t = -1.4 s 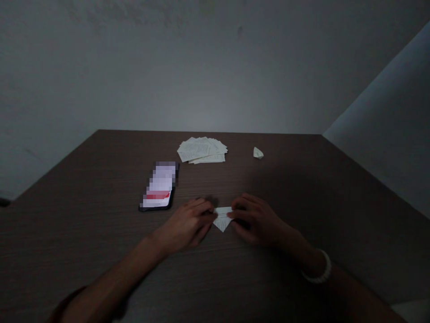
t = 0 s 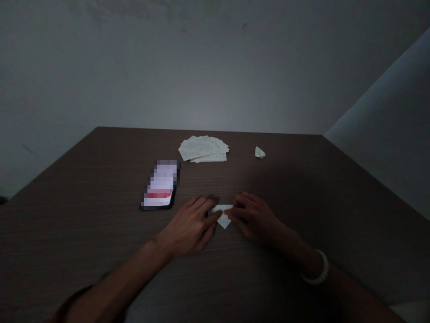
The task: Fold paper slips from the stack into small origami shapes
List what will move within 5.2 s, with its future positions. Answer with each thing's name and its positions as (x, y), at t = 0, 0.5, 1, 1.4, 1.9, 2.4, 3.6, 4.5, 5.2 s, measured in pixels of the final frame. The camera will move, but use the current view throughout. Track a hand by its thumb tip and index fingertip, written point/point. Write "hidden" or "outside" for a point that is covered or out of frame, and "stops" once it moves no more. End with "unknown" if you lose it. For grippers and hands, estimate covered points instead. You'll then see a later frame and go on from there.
left hand: (214, 225)/(223, 216) (209, 217)/(210, 216) (211, 222)/(213, 219) (211, 223)/(211, 220) (210, 223)/(217, 217) (216, 217)/(216, 216) (216, 220)/(222, 207) (213, 221)/(216, 220) (214, 224)/(215, 223)
right hand: (231, 216)/(230, 217) (231, 216)/(229, 216) (232, 216)/(229, 215) (234, 218)/(221, 214) (245, 218)/(238, 215) (233, 219)/(233, 209) (232, 220)/(234, 215) (233, 217)/(228, 218) (233, 220)/(233, 219)

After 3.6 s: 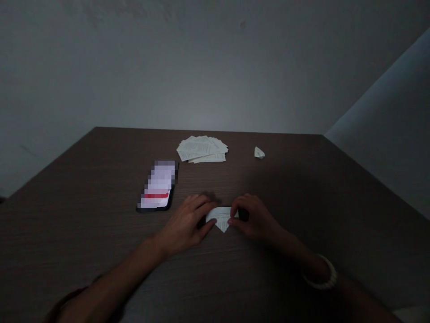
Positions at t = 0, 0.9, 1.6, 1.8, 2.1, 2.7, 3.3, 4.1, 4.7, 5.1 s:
left hand: (214, 221)/(221, 208) (212, 223)/(215, 222) (212, 226)/(214, 225) (214, 223)/(213, 223) (216, 217)/(215, 219) (216, 217)/(213, 220) (213, 216)/(215, 219) (209, 216)/(215, 219) (216, 220)/(218, 218) (217, 219)/(215, 222)
right hand: (231, 221)/(233, 217) (232, 218)/(227, 219) (232, 221)/(232, 221) (230, 217)/(232, 218) (229, 215)/(231, 215) (228, 215)/(232, 215) (228, 215)/(229, 213) (233, 218)/(221, 222) (226, 218)/(225, 215) (227, 216)/(225, 216)

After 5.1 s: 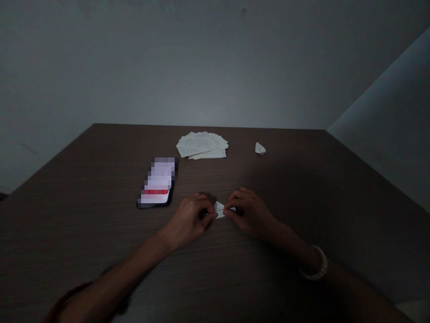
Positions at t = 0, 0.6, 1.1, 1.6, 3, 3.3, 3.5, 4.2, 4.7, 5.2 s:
folded white paper slip: (220, 210) (220, 210) (221, 209) (221, 210) (221, 209) (221, 204) (220, 203) (219, 205) (220, 208) (224, 195)
left hand: (216, 214)/(214, 217) (216, 215)/(218, 217) (212, 223)/(225, 219) (213, 223)/(220, 222) (206, 223)/(218, 220) (206, 220)/(217, 213) (206, 219)/(218, 212) (200, 210)/(205, 209) (208, 212)/(211, 211) (216, 197)/(217, 200)
right hand: (226, 211)/(225, 212) (225, 212)/(224, 212) (226, 212)/(225, 212) (230, 211)/(230, 208) (241, 223)/(229, 218) (234, 227)/(221, 216) (232, 226)/(221, 215) (231, 226)/(222, 216) (229, 217)/(223, 209) (233, 198)/(234, 199)

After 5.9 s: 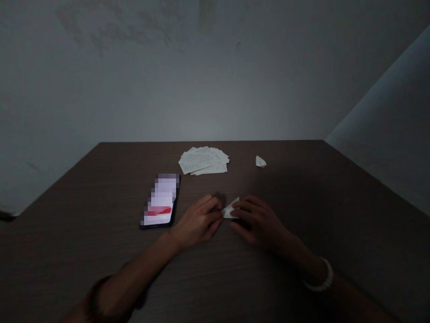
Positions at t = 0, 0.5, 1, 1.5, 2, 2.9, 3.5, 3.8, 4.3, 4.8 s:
right hand: (234, 223)/(231, 217) (234, 224)/(229, 224) (234, 225)/(230, 224) (235, 226)/(230, 226) (227, 219)/(231, 223) (227, 217)/(230, 221) (234, 223)/(223, 224) stops

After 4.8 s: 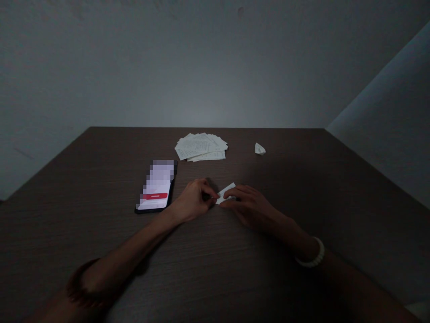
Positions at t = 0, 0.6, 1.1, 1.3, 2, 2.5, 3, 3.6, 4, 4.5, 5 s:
folded white paper slip: (224, 195) (225, 195) (228, 202) (228, 207) (229, 201) (226, 199) stops
left hand: (215, 199)/(220, 202) (215, 198)/(221, 201) (213, 201)/(216, 203) (217, 197)/(217, 200) (232, 210)/(231, 209) (229, 209)/(229, 213) (231, 207)/(234, 210) (229, 203)/(231, 208) (228, 202)/(231, 207) (229, 207)/(234, 212) (227, 207)/(234, 210)
right hand: (232, 207)/(220, 207) (232, 207)/(217, 204) (238, 195)/(233, 183) (236, 199)/(229, 191) (232, 198)/(233, 184) (243, 207)/(238, 206) (242, 208)/(237, 208) (243, 212)/(238, 213) (243, 216)/(235, 214) (243, 207)/(237, 204) (242, 208)/(236, 204)

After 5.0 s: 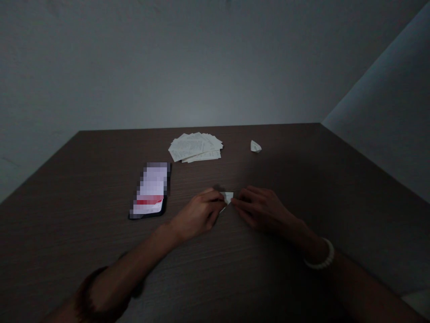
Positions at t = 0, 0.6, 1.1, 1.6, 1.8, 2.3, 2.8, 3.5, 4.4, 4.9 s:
left hand: (223, 208)/(231, 211) (221, 210)/(232, 206) (221, 210)/(232, 207) (221, 211)/(231, 207) (221, 211)/(230, 208) (222, 212)/(231, 209) (212, 204)/(226, 201) (208, 200)/(212, 205) (214, 202)/(217, 205) (209, 205)/(208, 212)
right hand: (239, 208)/(232, 204) (239, 208)/(232, 203) (239, 210)/(230, 205) (238, 207)/(232, 202) (238, 206)/(232, 201) (239, 207)/(232, 202) (231, 200)/(227, 190) (230, 199)/(228, 199) (227, 199)/(227, 200) (232, 202)/(229, 203)

